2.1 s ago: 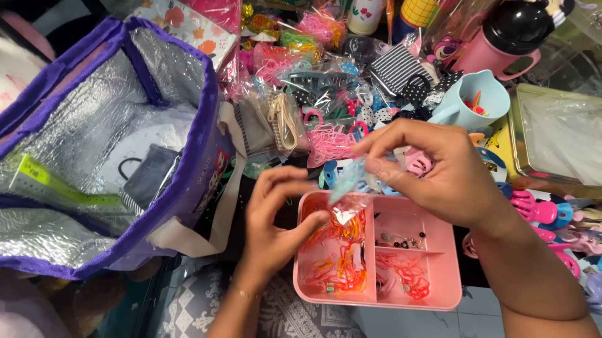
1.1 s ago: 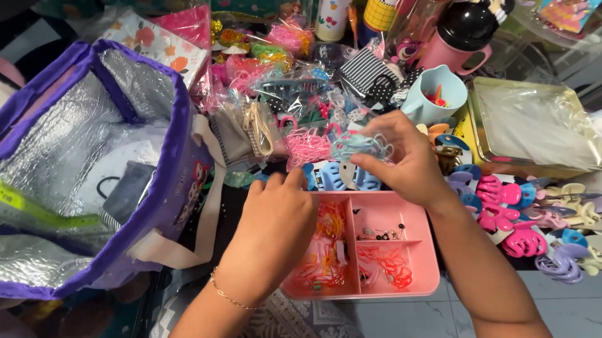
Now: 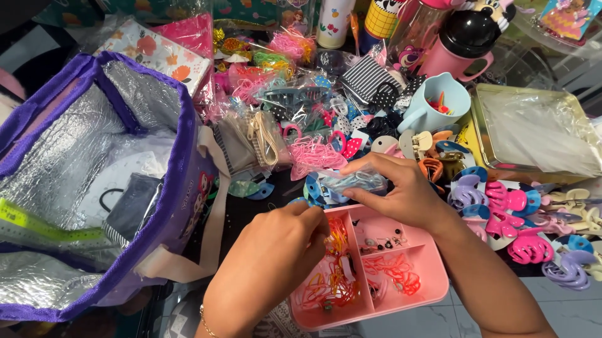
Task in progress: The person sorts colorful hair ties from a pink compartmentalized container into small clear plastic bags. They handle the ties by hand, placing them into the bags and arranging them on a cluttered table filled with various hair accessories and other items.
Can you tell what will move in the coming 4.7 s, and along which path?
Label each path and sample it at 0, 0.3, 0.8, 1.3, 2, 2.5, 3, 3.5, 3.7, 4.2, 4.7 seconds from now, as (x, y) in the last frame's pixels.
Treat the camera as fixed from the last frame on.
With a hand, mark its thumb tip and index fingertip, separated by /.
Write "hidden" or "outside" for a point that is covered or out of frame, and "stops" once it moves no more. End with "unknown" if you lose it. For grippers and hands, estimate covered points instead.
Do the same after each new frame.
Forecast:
left hand: (321, 234)/(313, 239) (317, 231)/(326, 235) (318, 192)/(318, 190) (331, 208)/(352, 170) (318, 252)/(323, 267) (310, 250)/(312, 260) (323, 258)/(314, 264) (335, 268)/(334, 271) (327, 269)/(326, 269) (317, 283)/(320, 269) (298, 235)/(315, 236)

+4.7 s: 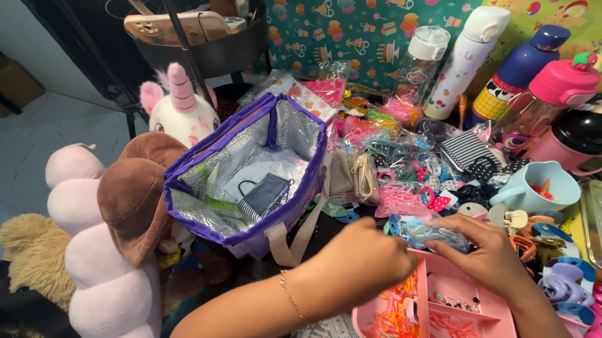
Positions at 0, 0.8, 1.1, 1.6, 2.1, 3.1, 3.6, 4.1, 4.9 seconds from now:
small clear bag of light blue hair ties: (435, 236) (436, 244) (441, 246) (445, 246) (444, 230) (443, 234) (440, 236) (442, 231) (435, 230)
left hand: (381, 261)/(396, 266) (392, 220)/(398, 220) (424, 223)/(417, 225) (415, 226)/(421, 228) (418, 261)/(396, 264) (392, 287)/(391, 294) (393, 230)/(396, 226) (396, 250)/(401, 242) (376, 267)/(378, 278)
right hand: (431, 245)/(430, 224) (434, 258)/(433, 240) (431, 253)/(437, 237) (429, 254)/(438, 235) (439, 242)/(448, 216) (437, 245)/(449, 221) (432, 246)/(432, 228) (434, 240)/(443, 219) (427, 239)/(434, 221)

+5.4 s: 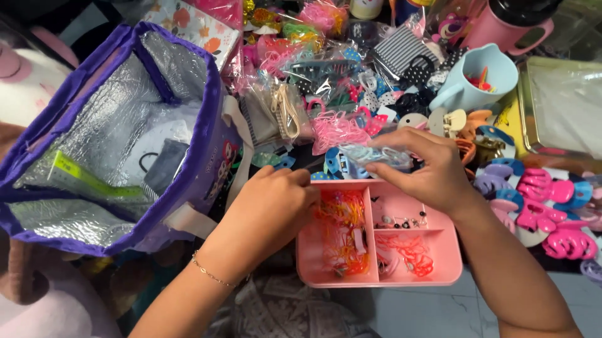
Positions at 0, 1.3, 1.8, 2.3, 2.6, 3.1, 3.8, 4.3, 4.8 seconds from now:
small clear bag of light blue hair ties: (376, 156) (421, 198) (417, 198) (400, 200) (399, 201) (397, 204) (406, 199) stops
pink three-compartment container: (376, 233) (376, 233) (374, 228) (371, 223) (371, 223) (371, 223) (371, 223) (366, 226) (369, 234)
left hand: (310, 203)/(307, 209) (341, 218)/(340, 222) (354, 211)/(352, 209) (352, 193)/(367, 189) (360, 186)/(369, 182) (347, 187)/(365, 180) (306, 188)/(305, 180) (319, 193)/(306, 192) (306, 214)/(304, 222)
right hand: (366, 166)/(373, 145) (408, 209)/(417, 192) (409, 205)/(422, 187) (400, 204)/(400, 189) (392, 213)/(402, 190) (392, 211)/(395, 196) (401, 212)/(412, 191) (397, 211)/(407, 191) (397, 210)/(406, 190)

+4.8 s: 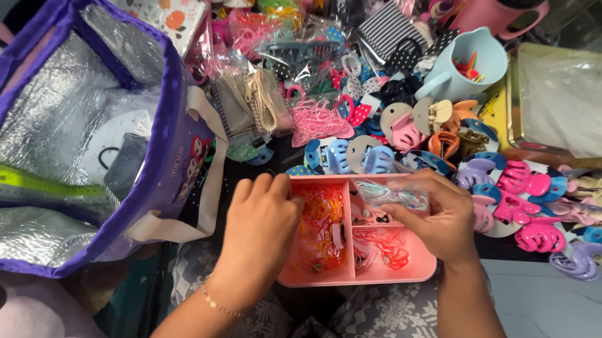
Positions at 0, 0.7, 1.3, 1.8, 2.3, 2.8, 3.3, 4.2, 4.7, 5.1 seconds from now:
small clear bag of light blue hair ties: (392, 195) (394, 197) (397, 197) (381, 192) (357, 97) (344, 104) (341, 113) (334, 126) (336, 126) (328, 115)
left hand: (291, 210)/(290, 217) (307, 214)/(309, 193) (376, 186)/(381, 188) (373, 235)/(374, 175) (342, 116)/(342, 100) (329, 117)/(336, 87) (334, 132)/(344, 98) (345, 145)/(351, 102) (320, 127)/(338, 94) (325, 113)/(315, 71)
right hand: (384, 206)/(394, 187) (385, 206)/(392, 190) (381, 208)/(387, 189) (377, 207)/(399, 193) (365, 106)/(371, 60) (350, 121)/(358, 105) (349, 122)/(342, 108) (338, 131)/(344, 124) (351, 122)/(343, 145) (364, 130)/(339, 133)

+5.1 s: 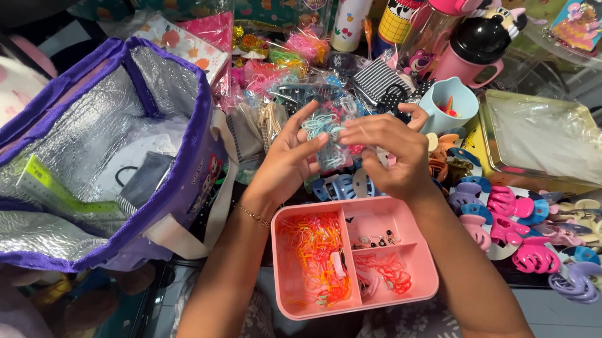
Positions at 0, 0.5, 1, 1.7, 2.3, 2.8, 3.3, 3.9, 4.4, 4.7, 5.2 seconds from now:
small clear bag of light blue hair ties: (328, 137) (343, 135) (339, 146) (328, 150) (326, 152) (326, 147) (329, 151) (326, 156) (325, 158) (331, 149) (331, 147)
left hand: (325, 137)/(315, 106) (342, 156)/(331, 131) (341, 164)/(334, 138) (330, 164)/(334, 143) (335, 167)/(338, 145) (338, 162)/(339, 148) (327, 164)/(326, 157) (329, 167)/(328, 162) (335, 171)/(325, 161) (335, 165)/(339, 139) (328, 155)/(343, 135)
right hand: (361, 145)/(340, 147) (352, 129)/(354, 133) (348, 132)/(352, 130) (329, 156)/(332, 144) (342, 153)/(329, 146) (342, 146)/(333, 142) (340, 151)/(331, 147) (327, 161)/(331, 160) (331, 154)/(329, 153) (336, 146)/(339, 131) (346, 152)/(363, 150)

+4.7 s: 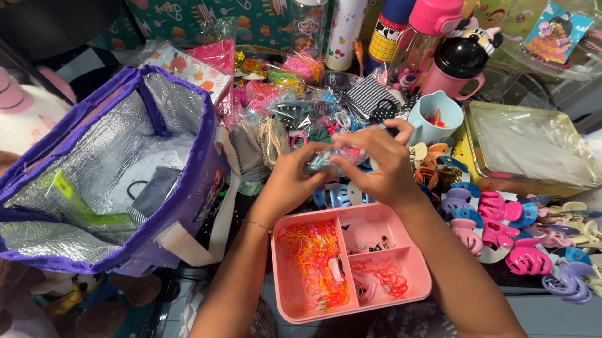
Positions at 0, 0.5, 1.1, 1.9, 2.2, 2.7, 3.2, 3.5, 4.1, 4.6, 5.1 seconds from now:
small clear bag of light blue hair ties: (325, 160) (326, 157) (322, 158) (351, 139) (346, 155) (340, 156) (328, 160) (328, 156) stops
left hand: (331, 175)/(334, 151) (323, 165)/(336, 147) (323, 166)/(333, 150) (330, 156)/(334, 141) (327, 158)/(332, 150) (328, 154)/(327, 147) (311, 142)/(316, 134) (307, 141)/(313, 136) (324, 153)/(322, 140) (326, 155)/(326, 140) (327, 158)/(329, 145)
right hand: (329, 157)/(331, 143) (339, 162)/(354, 160) (334, 155)/(338, 151) (336, 148)/(338, 133) (336, 156)/(335, 150) (342, 144)/(338, 139) (342, 146)/(341, 126) (350, 143)/(347, 141) (354, 137)/(345, 150) (337, 155)/(336, 136) (336, 157)/(336, 142)

